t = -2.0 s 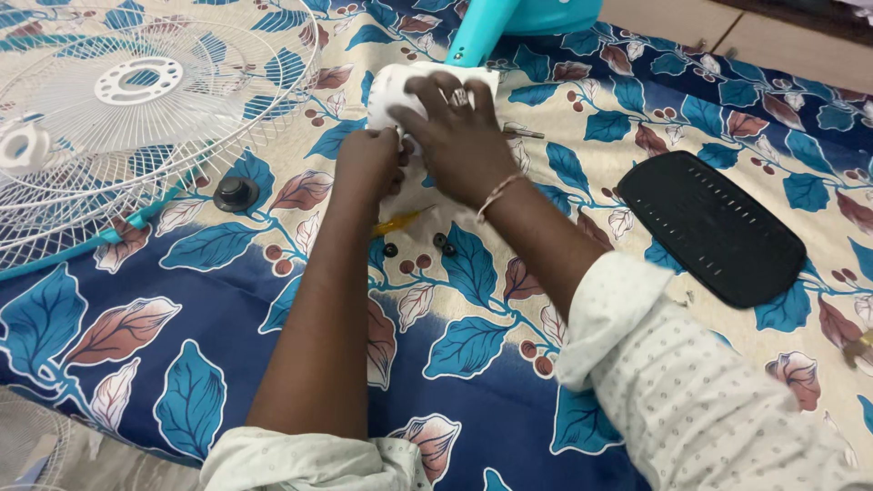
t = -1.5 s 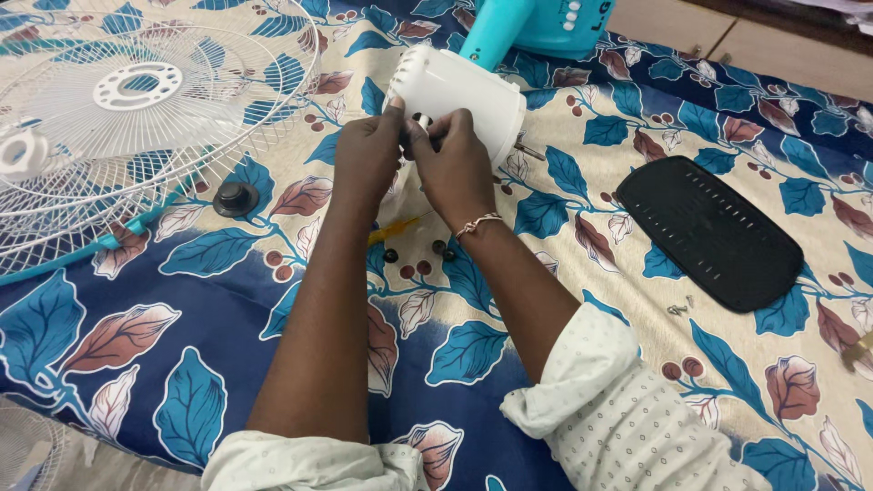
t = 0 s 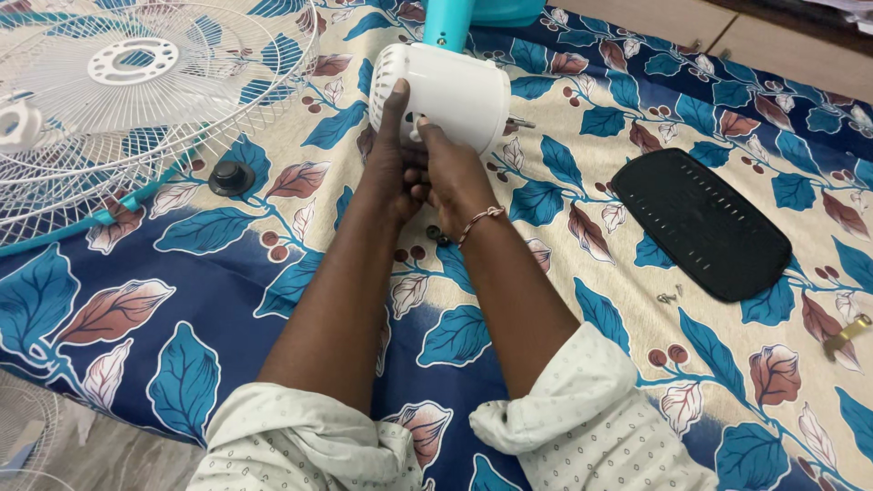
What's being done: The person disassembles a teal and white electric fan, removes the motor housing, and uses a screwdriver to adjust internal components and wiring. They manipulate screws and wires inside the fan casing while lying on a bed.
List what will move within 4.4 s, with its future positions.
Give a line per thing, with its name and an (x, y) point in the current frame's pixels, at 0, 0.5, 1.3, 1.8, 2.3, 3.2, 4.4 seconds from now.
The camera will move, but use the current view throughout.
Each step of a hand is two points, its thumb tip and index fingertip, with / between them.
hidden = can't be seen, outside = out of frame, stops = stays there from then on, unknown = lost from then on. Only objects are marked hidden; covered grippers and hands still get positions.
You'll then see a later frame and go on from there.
left hand: (396, 87)/(432, 130) (410, 89)/(441, 101) (407, 89)/(444, 105) (404, 93)/(440, 120) (396, 88)/(439, 94) (417, 83)/(434, 136) (407, 86)/(439, 117)
right hand: (423, 119)/(404, 145) (436, 138)/(445, 125) (430, 139)/(429, 123) (417, 114)/(434, 124) (416, 152)/(416, 139) (440, 118)/(437, 136) (423, 116)/(439, 122)

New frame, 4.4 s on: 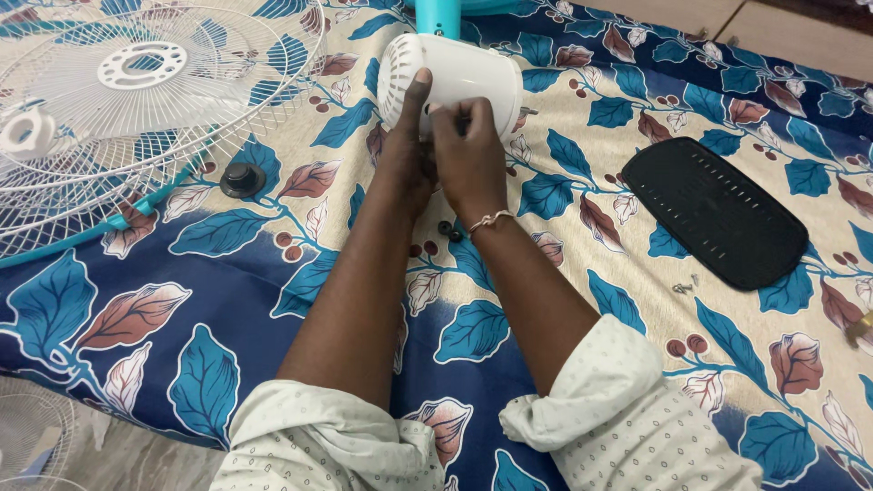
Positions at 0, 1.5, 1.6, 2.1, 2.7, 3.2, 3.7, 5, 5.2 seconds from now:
teal fan body with white motor housing: (450, 82) (445, 86) (444, 85) (443, 85) (423, 80) stops
small white oscillation knob: (435, 115) (423, 130) (423, 130) (425, 131) (399, 127) stops
left hand: (418, 80)/(450, 111) (401, 87)/(433, 90) (402, 83)/(430, 85) (406, 93)/(413, 145) (388, 94)/(388, 149) (413, 129)/(387, 148) (403, 128)/(411, 128) (396, 131)/(405, 129) (406, 130)/(409, 122)
right hand: (435, 110)/(451, 115) (422, 138)/(427, 124) (424, 137)/(417, 128) (419, 139)/(423, 121) (413, 122)/(379, 57) stops

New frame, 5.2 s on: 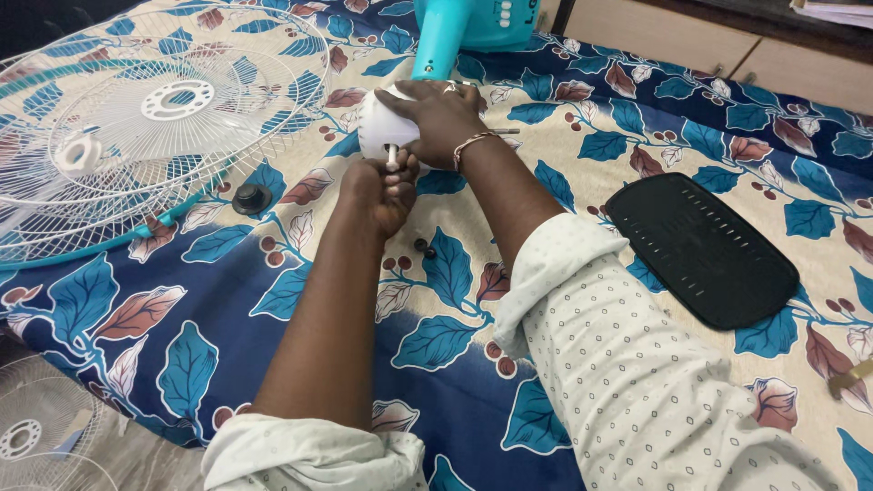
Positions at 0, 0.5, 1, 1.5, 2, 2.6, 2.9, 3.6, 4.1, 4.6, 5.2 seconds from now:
teal fan body with white motor housing: (419, 120) (419, 119) (419, 121) (420, 120) (424, 121) (423, 123) (428, 122) (438, 125) stops
small white oscillation knob: (391, 158) (393, 157) (395, 155) (396, 154) (400, 154) (400, 165) (402, 158) (420, 167) (417, 165) (426, 170) (423, 173)
left hand: (400, 162)/(401, 154) (410, 153)/(392, 148) (404, 145)/(393, 162) (400, 162)/(405, 171) (403, 160)/(406, 169) (397, 168)/(399, 166) (396, 163)/(405, 163) (400, 150)/(432, 163) (395, 141)/(424, 146) (421, 151)/(422, 175) (428, 154)/(435, 161)
right hand: (409, 156)/(379, 96) (402, 155)/(380, 95) (409, 150)/(380, 95) (402, 156)/(380, 95) (405, 158)/(384, 95) (409, 158)/(422, 153) (400, 157)/(419, 169) (404, 170)/(433, 170) (407, 175)/(431, 176) (437, 160)/(430, 171) (410, 189)/(439, 162)

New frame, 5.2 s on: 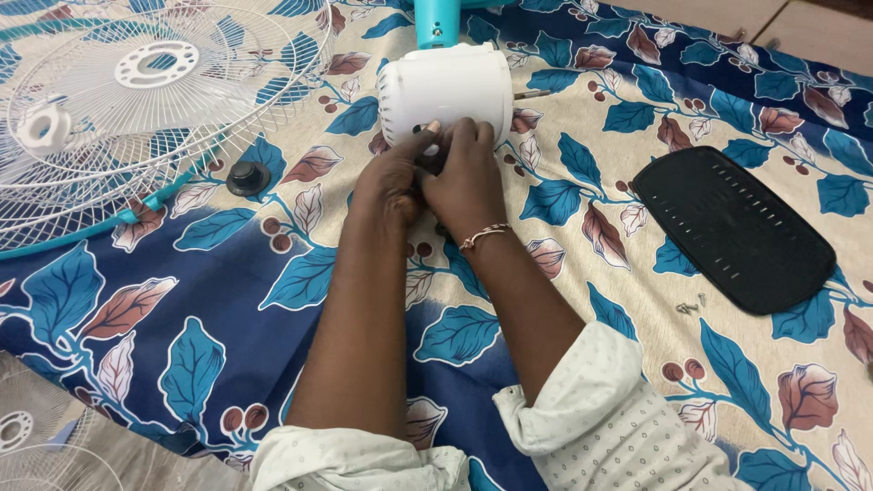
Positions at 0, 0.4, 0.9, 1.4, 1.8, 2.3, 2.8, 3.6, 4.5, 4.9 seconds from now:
left hand: (435, 124)/(441, 132) (430, 113)/(429, 135) (429, 121)/(432, 139) (423, 115)/(426, 136) (423, 120)/(437, 137) (424, 122)/(425, 137) (423, 116)/(430, 133) (420, 119)/(426, 138) (404, 109)/(421, 136) (403, 107)/(428, 144)
right hand: (416, 165)/(450, 135) (428, 139)/(445, 143) (447, 136)/(434, 169) (428, 140)/(442, 149) (422, 130)/(445, 145) (422, 141)/(443, 142) (423, 137)/(452, 136) (431, 138)/(426, 146) (433, 132)/(420, 160) (434, 142)/(439, 152)

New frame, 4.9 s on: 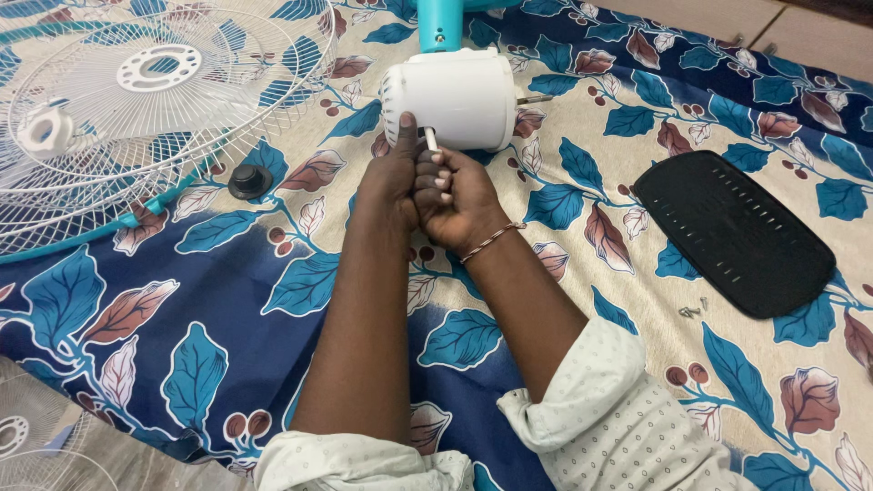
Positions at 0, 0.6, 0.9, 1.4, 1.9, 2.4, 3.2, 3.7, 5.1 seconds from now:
small white oscillation knob: (431, 140) (435, 142) (432, 137) (419, 134) stops
left hand: (405, 114)/(428, 151) (431, 142)/(439, 152) (437, 143)/(445, 149) (428, 144)/(436, 153) (430, 146)/(428, 154) (428, 146)/(419, 151) (410, 140)/(397, 151) (423, 134)/(425, 153) (434, 145)/(412, 122)
right hand: (435, 148)/(440, 159) (444, 145)/(451, 169) (422, 122)/(424, 68) (413, 120)/(425, 55) (424, 120)/(426, 53) (427, 130)/(429, 60) (423, 131)/(425, 65) (421, 128)/(422, 62) (420, 125)/(426, 55)

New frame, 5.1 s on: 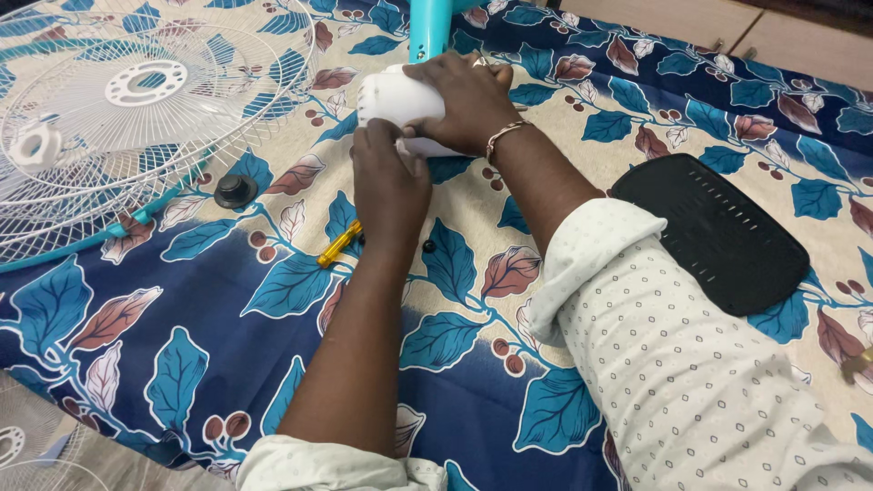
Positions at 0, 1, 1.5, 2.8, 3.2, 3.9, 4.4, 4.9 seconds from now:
left hand: (420, 157)/(397, 134) (390, 148)/(418, 158) (378, 141)/(416, 158) (378, 139)/(411, 159) (403, 132)/(413, 156) (408, 134)/(392, 156) (399, 144)/(410, 159) (409, 148)/(415, 174)

